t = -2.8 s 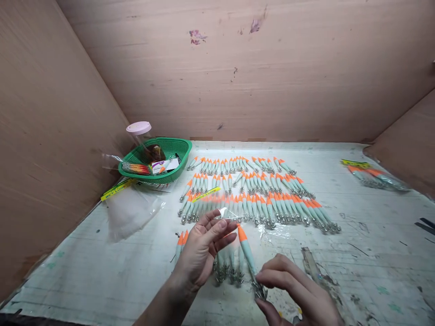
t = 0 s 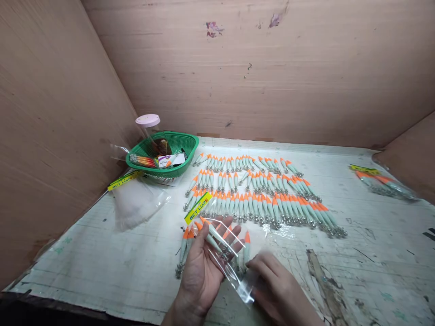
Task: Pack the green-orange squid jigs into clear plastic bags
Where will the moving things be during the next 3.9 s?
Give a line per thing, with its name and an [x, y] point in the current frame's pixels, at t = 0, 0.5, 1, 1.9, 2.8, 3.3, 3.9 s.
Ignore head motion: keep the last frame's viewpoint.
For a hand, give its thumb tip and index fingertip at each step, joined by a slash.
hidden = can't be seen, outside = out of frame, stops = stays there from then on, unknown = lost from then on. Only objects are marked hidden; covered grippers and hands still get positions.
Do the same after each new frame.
clear plastic bag with yellow header: [217, 241] [207, 235] [224, 242] [205, 236] [211, 237] [220, 238] [219, 239]
green-orange squid jig: [209, 239] [200, 236] [215, 241] [195, 234] [202, 238] [211, 242] [212, 243]
green-orange squid jig: [216, 235] [207, 232] [221, 237] [201, 231] [208, 233] [218, 237] [220, 238]
green-orange squid jig: [247, 250] [251, 248] [236, 241] [208, 227] [214, 229] [224, 231] [227, 232]
left hand: [211, 224]/[219, 220] [203, 222]/[208, 212] [220, 223]/[226, 218] [209, 225]/[207, 214] [215, 226]/[214, 215] [223, 232]/[221, 219] [224, 232]/[227, 222]

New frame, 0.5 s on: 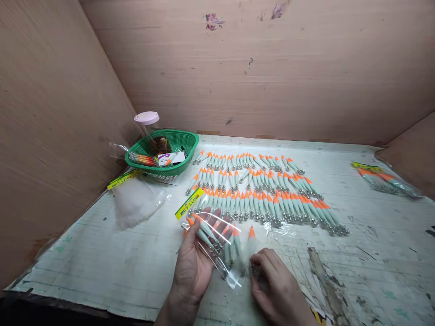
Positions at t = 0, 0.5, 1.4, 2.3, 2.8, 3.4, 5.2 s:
clear plastic bag with yellow header: [207, 234] [225, 241] [205, 235] [211, 236] [221, 237] [220, 238] [206, 239]
green-orange squid jig: [200, 235] [216, 240] [196, 233] [203, 237] [212, 242] [213, 242] [198, 241]
green-orange squid jig: [207, 231] [222, 236] [202, 230] [209, 232] [219, 237] [220, 238] [203, 236]
green-orange squid jig: [252, 247] [237, 240] [209, 226] [215, 228] [225, 231] [229, 232] [210, 231]
left hand: [204, 221]/[208, 211] [221, 222]/[226, 217] [210, 224]/[208, 213] [216, 225]/[215, 214] [224, 231]/[222, 217] [226, 231]/[228, 221] [211, 224]/[211, 215]

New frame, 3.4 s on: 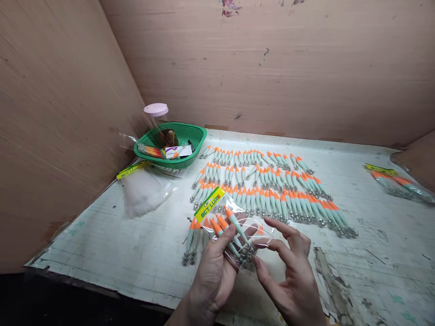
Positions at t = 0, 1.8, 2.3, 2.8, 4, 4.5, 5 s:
clear plastic bag with yellow header: [227, 231] [213, 232] [220, 233] [222, 234] [195, 227] [214, 230] [218, 229]
green-orange squid jig: [220, 235] [205, 233] [211, 235] [212, 236] [187, 233] [203, 232] [206, 233]
green-orange squid jig: [228, 231] [211, 228] [217, 231] [219, 233] [192, 228] [209, 228] [213, 229]
green-orange squid jig: [236, 225] [217, 224] [223, 227] [225, 227] [197, 223] [215, 223] [218, 224]
green-orange squid jig: [258, 241] hidden [242, 234] [240, 232] [201, 217] [220, 220] [224, 221]
left hand: [233, 224]/[235, 215] [218, 217]/[218, 209] [226, 222]/[225, 213] [228, 224]/[229, 216] [200, 215]/[201, 206] [220, 219]/[221, 210] [226, 221]/[224, 213]

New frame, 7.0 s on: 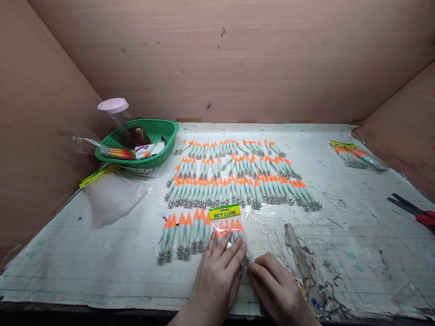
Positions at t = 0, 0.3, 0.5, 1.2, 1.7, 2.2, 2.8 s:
clear plastic bag with yellow header: [228, 232] [229, 231] [229, 241] [228, 240] [228, 242] stops
green-orange squid jig: [212, 244] [217, 247] [221, 248] [219, 248] [219, 247] stops
green-orange squid jig: [218, 242] [223, 245] [226, 247] stops
green-orange squid jig: [224, 240] [228, 243] [231, 245] [229, 242] [230, 242] stops
green-orange squid jig: [229, 237] [233, 241] [236, 243] [235, 240] [236, 241] [237, 244] [239, 244]
green-orange squid jig: [235, 235] [239, 239] [241, 241] [240, 239] [241, 240] [243, 244] [244, 244]
left hand: [234, 265]/[248, 247] [234, 269]/[249, 249] [225, 282]/[224, 251] [224, 281]/[215, 257] [208, 295]/[229, 284] [210, 284]/[221, 291] [218, 262]/[221, 278]
right hand: [258, 273]/[248, 275] [256, 268]/[247, 270] [259, 282]/[253, 278] [232, 303]/[235, 316] [310, 280]/[294, 258] [263, 288]/[255, 289] [253, 259]/[255, 274]

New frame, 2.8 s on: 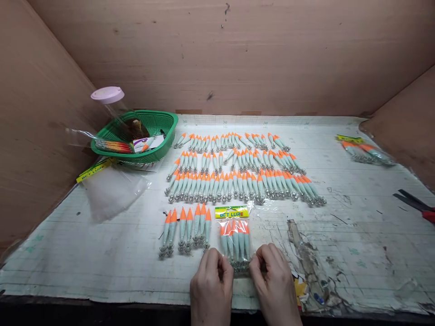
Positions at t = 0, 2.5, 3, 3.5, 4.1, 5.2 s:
clear plastic bag with yellow header: [235, 238] [343, 150] stops
clear plastic bag with yellow header: hidden hidden [168, 167] [189, 171] [192, 184] [190, 191]
green-orange squid jig: [208, 227] [206, 225] [195, 226] [205, 210] [195, 194] [189, 190]
right hand: [256, 255]/[258, 270] [213, 249]/[207, 249] [217, 259]/[207, 254] [224, 240]/[216, 236] [221, 213]/[204, 208] [213, 220]/[205, 216]

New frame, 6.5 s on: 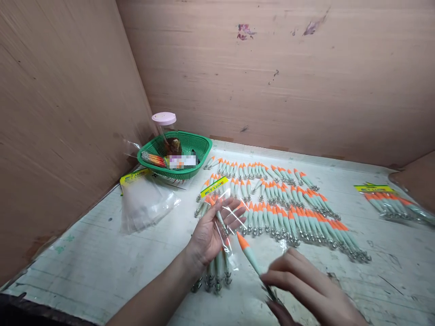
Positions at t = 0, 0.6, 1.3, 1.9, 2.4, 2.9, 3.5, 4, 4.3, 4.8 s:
clear plastic bag with yellow header: [226, 217] [227, 208] [228, 220] [224, 219] [230, 219] [234, 224] [235, 222] [229, 222] [228, 223] [226, 219]
green-orange squid jig: [219, 215] [221, 212] [220, 219] [215, 215] [220, 215] [224, 221] [227, 224] [218, 220] [218, 222] [216, 218]
green-orange squid jig: [231, 240] [234, 214] [226, 216] [222, 213] [227, 213] [231, 219] [234, 220] [224, 216] [223, 218] [222, 215]
green-orange squid jig: [226, 264] [227, 260] [227, 256] [246, 275] [243, 231] [241, 228] [246, 219] [229, 212] [229, 214] [227, 211]
green-orange squid jig: [219, 268] [219, 268] [219, 268] [219, 268] hidden hidden hidden hidden hidden [237, 260]
left hand: [223, 201]/[231, 201] [224, 202]/[233, 197] [223, 202]/[227, 198] [223, 202]/[226, 199] [229, 206]/[233, 203] [232, 210]/[238, 206] [237, 214]/[244, 207] [233, 209]/[238, 206] [232, 211]/[237, 207] [230, 208]/[234, 205]

